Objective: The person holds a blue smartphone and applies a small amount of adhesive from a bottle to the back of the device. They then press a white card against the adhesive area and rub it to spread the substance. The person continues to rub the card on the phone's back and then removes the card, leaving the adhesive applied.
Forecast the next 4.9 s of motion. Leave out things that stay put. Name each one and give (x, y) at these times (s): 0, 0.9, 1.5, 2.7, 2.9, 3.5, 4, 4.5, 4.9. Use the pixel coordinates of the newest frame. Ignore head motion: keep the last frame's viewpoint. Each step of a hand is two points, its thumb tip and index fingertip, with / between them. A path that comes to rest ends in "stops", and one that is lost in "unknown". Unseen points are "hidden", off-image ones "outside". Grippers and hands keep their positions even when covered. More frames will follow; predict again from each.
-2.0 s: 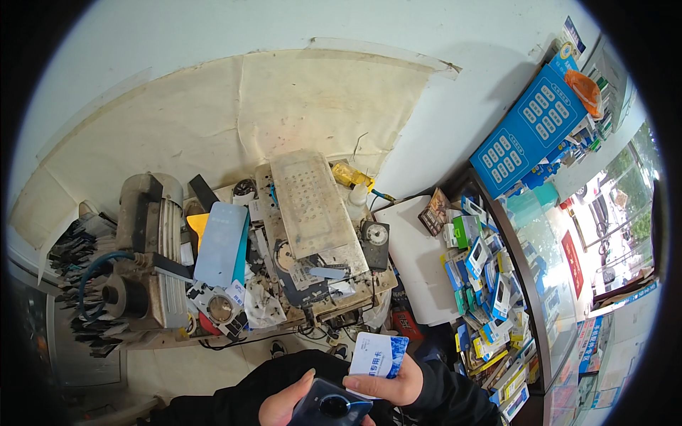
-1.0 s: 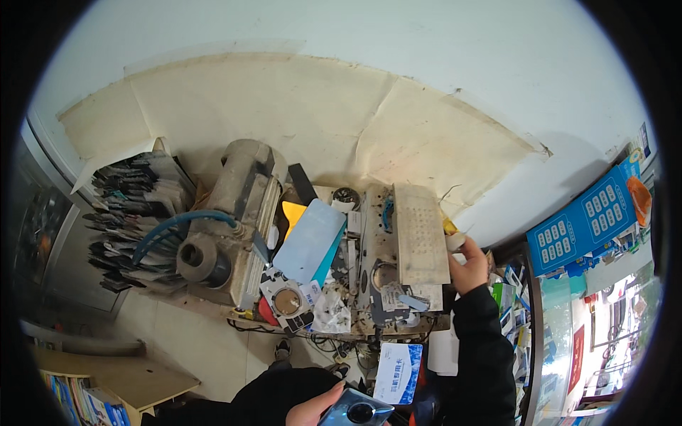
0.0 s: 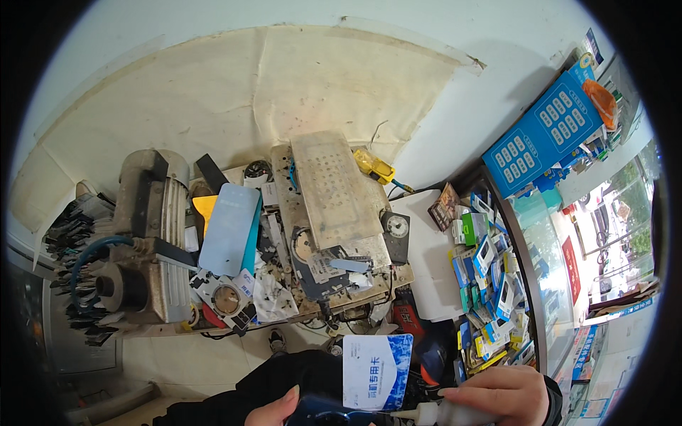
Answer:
blue smartphone: (330, 415) (317, 423) (334, 419) (340, 417) (344, 413) (346, 412) (351, 412) stops
white and blue card: (376, 372) (382, 399) (390, 391) (401, 370) (411, 377) (404, 372) (400, 366) (399, 364) (394, 365)
small white squeeze bottle: (453, 415) outside outside (382, 182) stops
left hand: (291, 386)/(369, 401) (277, 402)/outside (288, 400)/(351, 423) (329, 386)/(375, 407) (321, 374)/(376, 412) (330, 376)/(382, 406) stops
right hand: outside/(452, 392) outside/(438, 412) (481, 422)/(471, 384) (381, 405)/(378, 400) (384, 398)/(379, 393) (368, 393)/(363, 387) (369, 391)/(358, 376) (368, 382)/(365, 380) (365, 385)/(364, 381)

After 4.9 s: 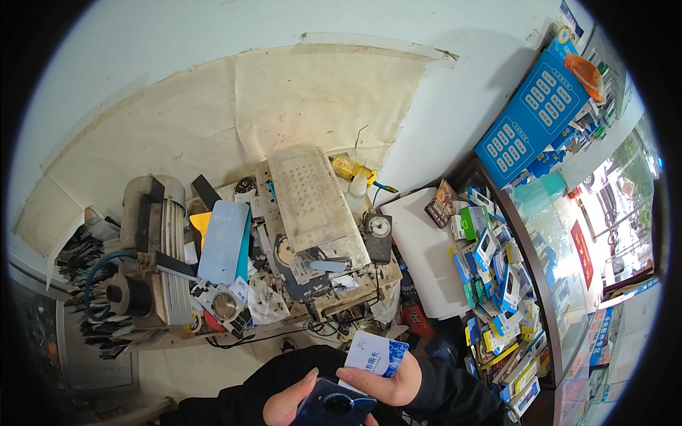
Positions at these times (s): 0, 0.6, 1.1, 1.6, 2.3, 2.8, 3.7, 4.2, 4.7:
blue smartphone: (335, 407) (335, 409) (334, 410) (333, 412) (318, 411) (308, 404) (308, 401) (318, 405) (321, 407)
white and blue card: (374, 359) (363, 357) (370, 367) (382, 377) (372, 378) (370, 386) (369, 396) (373, 398) (376, 397)
left hand: (314, 371)/(370, 399) (314, 372)/(371, 400) (312, 371)/(365, 395) (321, 372)/(368, 398) (299, 373)/(362, 412) (282, 359)/(349, 393) (271, 355)/(339, 380) (284, 360)/(344, 385) (286, 364)/(351, 390)
right hand: (345, 379)/(346, 376) (337, 381)/(339, 376) (340, 385)/(350, 388) (350, 391)/(351, 394) (354, 385)/(346, 382) (349, 394)/(335, 383) (347, 394)/(335, 407) (349, 406)/(348, 411) (364, 407)/(374, 419)

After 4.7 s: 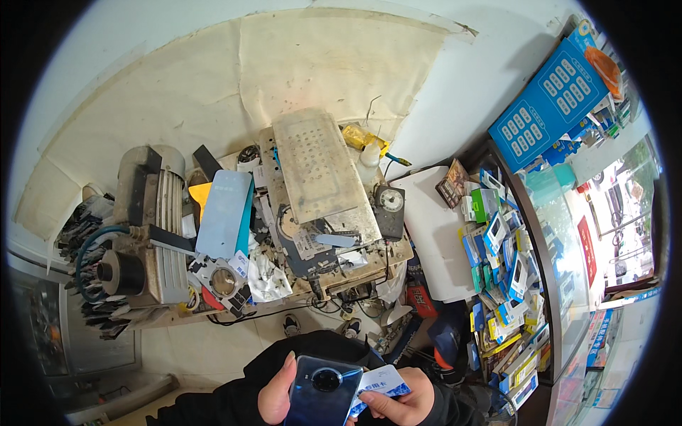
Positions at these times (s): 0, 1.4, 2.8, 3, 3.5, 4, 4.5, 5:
blue smartphone: (322, 394) (312, 391) (326, 395) (330, 396) (342, 401) stops
white and blue card: (380, 387) (357, 389) (389, 365) (390, 353) (390, 348) (385, 349) (387, 351) (383, 346)
left hand: (286, 348)/(354, 376) (273, 342)/(322, 357) (286, 349)/(352, 365) (292, 351)/(363, 367) (313, 353)/(381, 395) (321, 353)/(387, 389) (324, 353)/(388, 394) (323, 347)/(391, 387)
right hand: (367, 397)/(377, 411) (349, 402)/(361, 424) (367, 383)/(350, 380) (371, 365)/(348, 362) (372, 369)/(366, 368) (359, 362)/(360, 367) (359, 374)/(353, 372) (355, 369)/(348, 367)

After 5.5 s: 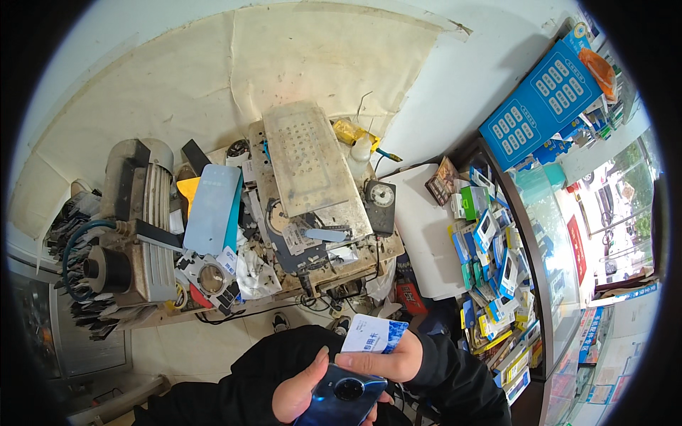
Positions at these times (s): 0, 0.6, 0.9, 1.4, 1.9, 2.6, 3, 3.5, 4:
blue smartphone: (342, 397) (341, 398) (342, 398) (340, 397) (340, 400) (339, 402) (339, 400) (325, 388) (266, 366)
white and blue card: (373, 339) (368, 337) (366, 336) (365, 337) (352, 332) (356, 337) (345, 332) (315, 322) (232, 303)
left hand: (316, 345)/(386, 386) (316, 346)/(384, 388) (317, 347)/(383, 393) (316, 344)/(381, 391) (320, 351)/(381, 389) (316, 349)/(383, 386) (317, 359)/(382, 398) (300, 360)/(347, 371) (228, 329)/(291, 347)
right hand: (345, 362)/(339, 363) (341, 360)/(339, 362) (340, 359)/(337, 360) (335, 359)/(336, 359) (332, 359)/(320, 354) (331, 365)/(324, 363) (328, 364)/(325, 359) (303, 355)/(302, 351) (372, 176)/(382, 142)

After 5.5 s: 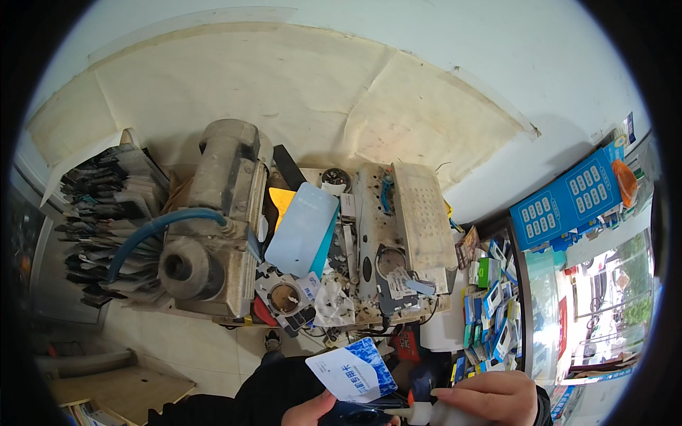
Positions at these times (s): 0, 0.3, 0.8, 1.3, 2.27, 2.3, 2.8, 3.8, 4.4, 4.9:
blue smartphone: (357, 415) (354, 415) (337, 390) (359, 404) (385, 424) (385, 425) stops
white and blue card: (352, 372) (347, 369) (307, 348) (343, 353) (410, 380) (410, 382) (413, 389) (409, 379) (405, 376) (397, 378)
small white squeeze bottle: (448, 415) (443, 413) (490, 231) (456, 219) stops
left hand: (322, 385)/(368, 379) (319, 385)/(380, 387) (291, 370)/(375, 382) (303, 376)/(369, 378) (370, 384)/(414, 408) (370, 383)/(414, 408) (375, 393)/(418, 416) (375, 388)/(415, 416) (375, 386)/(413, 422) (378, 394)/outside
right hand: outside/(445, 391) outside/(441, 389) (476, 244)/(489, 224) (446, 228)/(462, 206) (395, 400)/(385, 397) (395, 400)/(384, 395) (389, 413)/(376, 404) (387, 404)/(377, 397) (387, 399)/(386, 395) (387, 402)/(392, 399)

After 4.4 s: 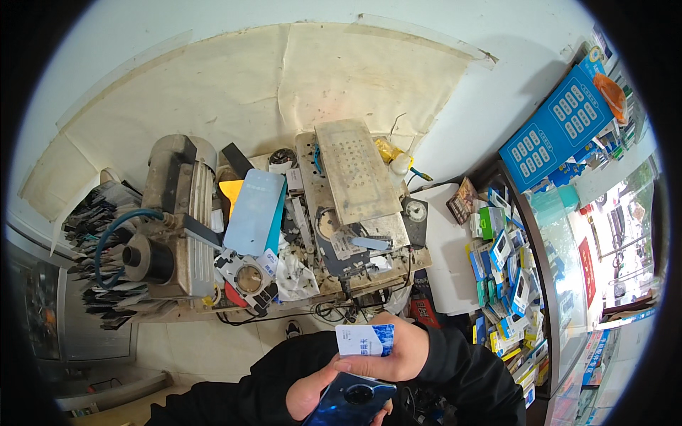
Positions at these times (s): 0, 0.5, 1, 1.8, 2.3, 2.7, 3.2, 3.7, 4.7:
blue smartphone: (352, 402) (354, 406) (352, 407) (349, 397) (342, 397) (332, 393) (334, 393) stops
white and blue card: (364, 343) (357, 346) (348, 345) (381, 347) (382, 347) (382, 379) stops
left hand: (331, 356)/(389, 396) (335, 364)/(392, 402) (333, 366)/(391, 404) (329, 344)/(390, 390) (320, 339)/(382, 383) (307, 335)/(373, 363) (306, 335)/(368, 358) (312, 334)/(375, 358) (315, 335)/(370, 361)
right hand: (343, 370)/(348, 366) (345, 374)/(358, 371) (341, 375)/(357, 369) (368, 366)/(366, 367) (391, 361)/(384, 363) (372, 402)/(366, 404) (379, 389)/(384, 411) (375, 389)/(388, 416) (384, 378)/(382, 394)

